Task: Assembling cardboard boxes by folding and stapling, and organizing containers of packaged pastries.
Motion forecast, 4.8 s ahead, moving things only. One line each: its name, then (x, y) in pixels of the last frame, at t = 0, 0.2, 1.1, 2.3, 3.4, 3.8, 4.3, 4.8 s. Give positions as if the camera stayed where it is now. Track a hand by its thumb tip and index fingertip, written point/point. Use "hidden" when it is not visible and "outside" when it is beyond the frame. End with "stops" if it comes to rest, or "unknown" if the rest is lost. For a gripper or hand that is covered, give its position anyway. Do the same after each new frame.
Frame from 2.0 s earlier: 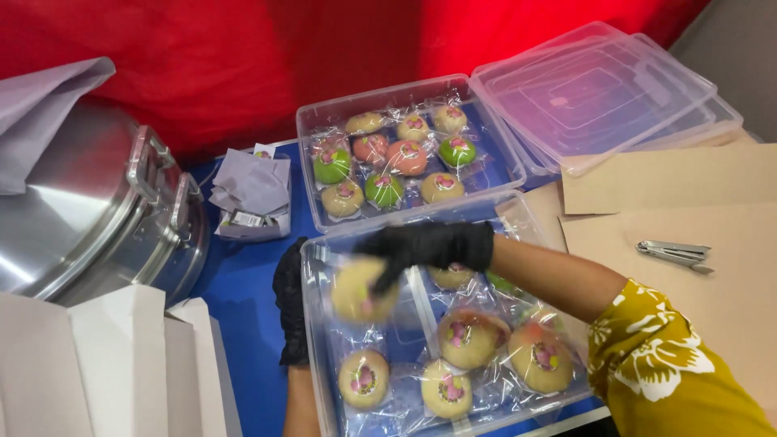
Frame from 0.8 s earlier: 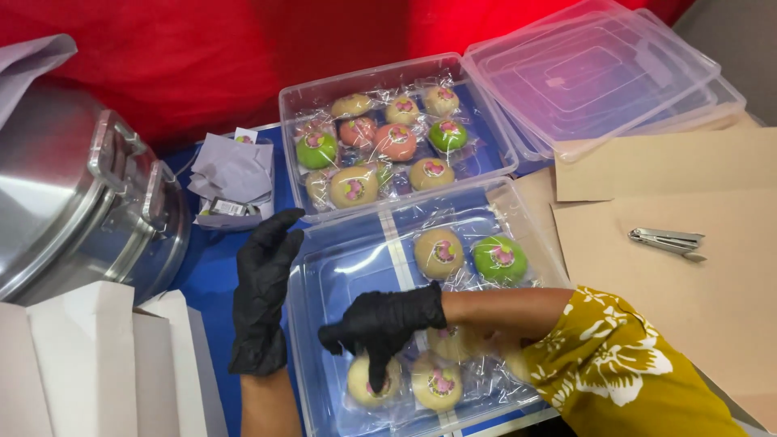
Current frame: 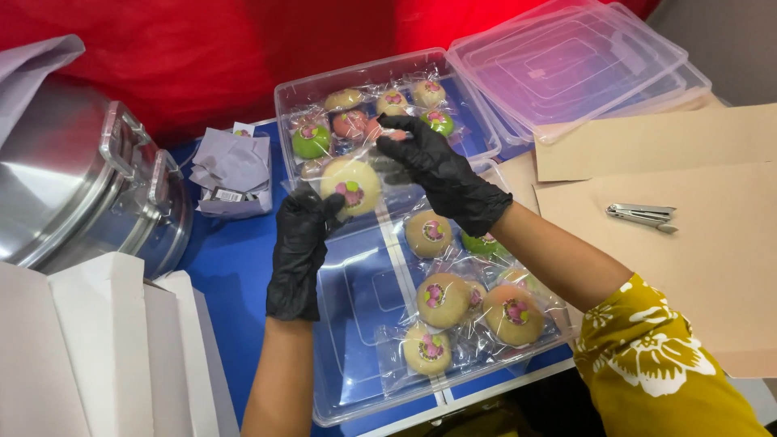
wrapped cream bun: (350, 188) (351, 153) (354, 107) (350, 115) stops
wrapped tan bun: (429, 233) (429, 233) (433, 234) (397, 156) stops
wrapped tan bun: (443, 300) (443, 300) (443, 300) (443, 300) (413, 104) (410, 89) stops
wrapped green bun: (481, 240) (481, 240) (481, 240) (481, 240) (481, 240) (483, 237) (484, 211) (359, 69)
left hand: (344, 192)/(323, 205) (346, 147)/(325, 163) (348, 109)/(331, 90) (400, 200)/(392, 196) (408, 117)/(392, 104) (408, 92)/(384, 79) (446, 153)/(448, 161) (387, 79)/(349, 51)
right hand: (383, 138)/(386, 119) (395, 137)/(398, 107) (446, 256)/(391, 219) (411, 172)/(406, 149) (466, 80)/(474, 61) (490, 246)/(446, 208) (472, 203)/(459, 178) (457, 102)/(438, 124)

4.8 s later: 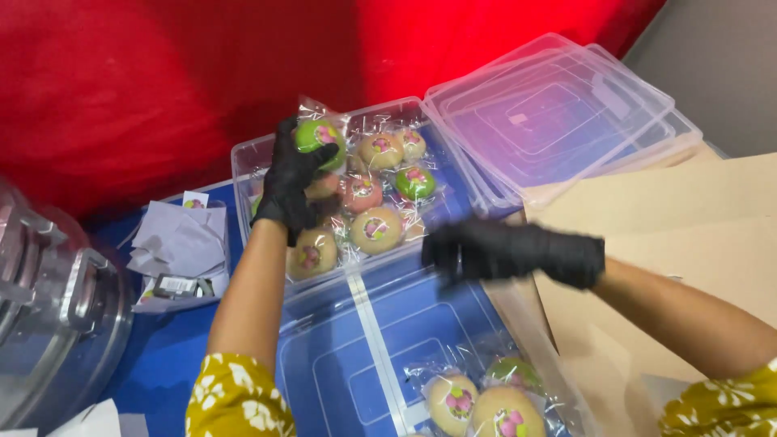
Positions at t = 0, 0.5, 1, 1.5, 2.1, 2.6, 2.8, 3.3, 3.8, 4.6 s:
large wrapped tan bun: (506, 416) (506, 416) (506, 416) (506, 416) (493, 385) (426, 200) (429, 206) stops
wrapped green bun: (514, 374) (513, 372) (513, 370) (459, 336) (464, 319) (464, 319) (464, 319) (474, 337) (437, 291) (419, 262)
left hand: (352, 152)/(308, 120) (305, 142)/(284, 120) (407, 308)/(406, 273) (403, 323)/(398, 298) (422, 335)/(424, 313) (403, 215)/(379, 173) (437, 273)/(433, 268) (458, 295)/(443, 294) (380, 252)/(380, 249) (341, 218)/(353, 219)
right hand: (432, 187)/(411, 208) (450, 416)/(410, 378) (476, 385)/(449, 347) (442, 350)/(430, 328) (509, 394)/(482, 354) (416, 188)/(417, 161) (426, 188)/(418, 158) (484, 331)/(451, 296) (440, 273)/(433, 239) (454, 196)/(439, 206)

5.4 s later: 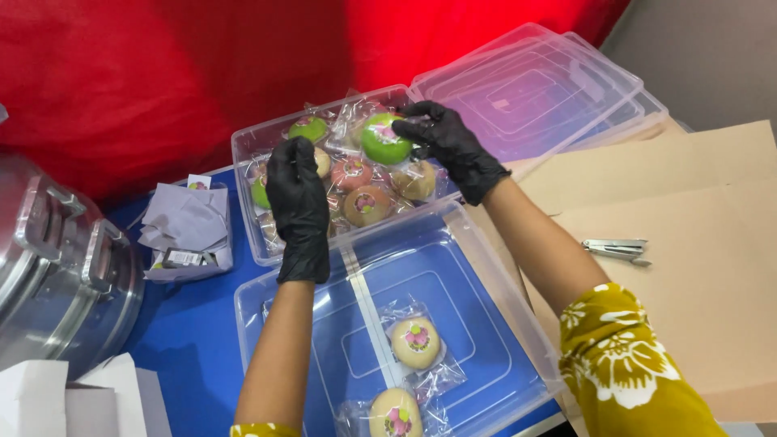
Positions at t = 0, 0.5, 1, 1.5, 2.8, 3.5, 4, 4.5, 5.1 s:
wrapped green bun: (386, 138) (337, 185) (345, 187) stops
small wrapped cream bun: (415, 342) (415, 342) (436, 357) (391, 289) (359, 281) (392, 262) (393, 259) (395, 252) (405, 239)
left hand: (302, 139)/(309, 146) (333, 228)/(336, 234) (366, 304)/(357, 304) (404, 300)/(389, 269) (374, 295)/(357, 258) (369, 257)/(368, 250) (345, 249)/(347, 246) (377, 263)/(362, 248) (350, 254)/(350, 247)
right hand: (389, 126)/(396, 110) (345, 193)/(343, 186) (407, 339)/(408, 309) (391, 233)/(394, 232) (395, 249)/(398, 245) (420, 211)/(414, 223) (431, 212)/(421, 220) (435, 204)/(428, 222) (450, 202)/(453, 190)

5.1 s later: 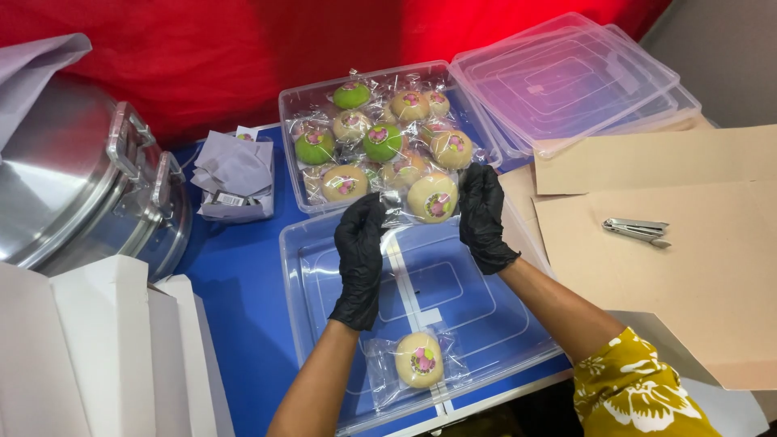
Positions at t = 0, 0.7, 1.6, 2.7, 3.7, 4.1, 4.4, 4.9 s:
small wrapped cream bun: (432, 198) (428, 205) (410, 222) (385, 230) (402, 99) (397, 108) stops
wrapped cream bun: (419, 359) (419, 359) (419, 359) (419, 359) (419, 359) (419, 359) (406, 391) (414, 340)
left hand: (380, 206)/(379, 202) (381, 208)/(374, 196) (377, 202)/(379, 208) (345, 199)/(351, 204) (407, 86)/(368, 73) (378, 108)/(371, 97) (354, 184)/(349, 169) (344, 213)/(336, 201)
right hand: (474, 173)/(477, 163) (468, 177)/(464, 177) (442, 191)/(438, 188) (416, 226)/(413, 174) (432, 193)/(438, 161) (423, 373)/(349, 360) (435, 406)/(353, 386) (389, 352)/(331, 296)

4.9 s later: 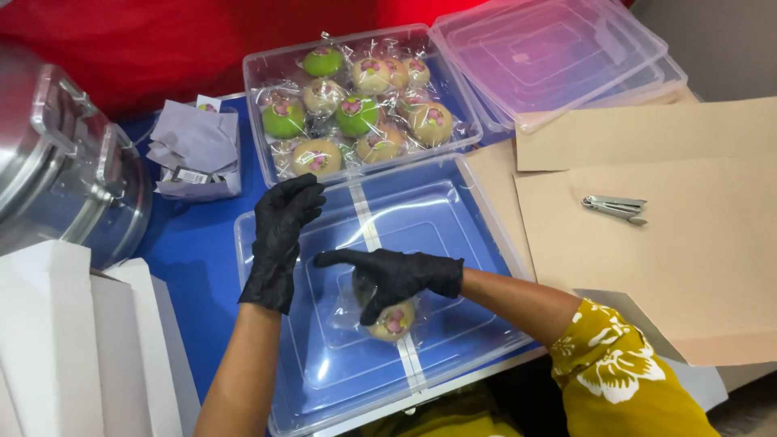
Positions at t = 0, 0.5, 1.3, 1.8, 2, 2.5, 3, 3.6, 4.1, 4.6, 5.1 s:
wrapped cream bun: (391, 318) (383, 207) (380, 194) (388, 193) (388, 194) (376, 203) (392, 173) (436, 64) (427, 72) stops
clear plastic container: (386, 291) (386, 291) (386, 291) (386, 291) (386, 291) (386, 291) (386, 291) (386, 291) (388, 293) (382, 282) (394, 107)
left hand: (319, 187)/(310, 175) (400, 225)/(382, 193) (352, 173)/(354, 174) (357, 173)/(360, 175) (355, 173)/(357, 177) (356, 164)/(354, 180) (371, 163)/(364, 161) (351, 182)/(337, 161) (273, 237)/(238, 210) (266, 270)/(251, 267) (267, 112)/(230, 120)
right hand: (366, 330)/(305, 275) (396, 170)/(400, 137) (427, 156)/(421, 150) (437, 155)/(422, 172) (425, 150)/(421, 180) (393, 197)/(381, 167) (386, 181)/(387, 162) (439, 53)/(453, 46) (431, 154)/(432, 129) (458, 154)/(455, 132) (375, 239)/(373, 176)

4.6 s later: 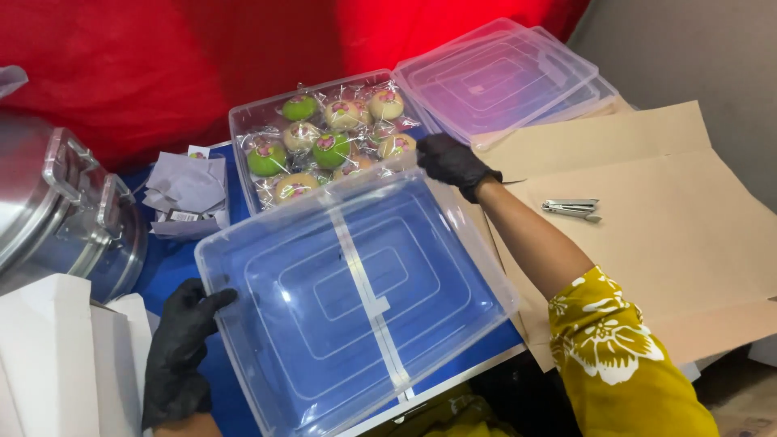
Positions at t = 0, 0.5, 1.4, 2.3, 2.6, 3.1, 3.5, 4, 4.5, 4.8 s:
clear plastic container: (358, 297) (346, 134) (502, 55) (496, 60) stops
metal stapler: (572, 209) (572, 209) (572, 209) (565, 203) (517, 145) (440, 150) (476, 125) (346, 172) (308, 210) (286, 231)
flat brown cardboard box blank: (619, 231) (619, 231) (619, 231) (609, 246) (598, 241) (583, 229) (574, 253) (416, 316) (416, 318) (406, 320)
left hand: (242, 290)/(230, 291) (236, 148)/(206, 160) (444, 204)/(442, 202) (507, 217)/(481, 199) (492, 208)/(459, 195) (486, 210)/(461, 201) (497, 206)/(487, 186) (294, 299)/(272, 275) (324, 269)/(302, 254) (280, 295)/(258, 257)
right hand: (418, 174)/(415, 156) (332, 245)/(331, 193) (476, 118)/(479, 96) (553, 215)/(554, 199) (517, 162)/(516, 153) (439, 144)/(434, 130) (471, 142)/(468, 125) (354, 198)/(350, 168) (332, 286)/(329, 269) (293, 237)/(288, 226)

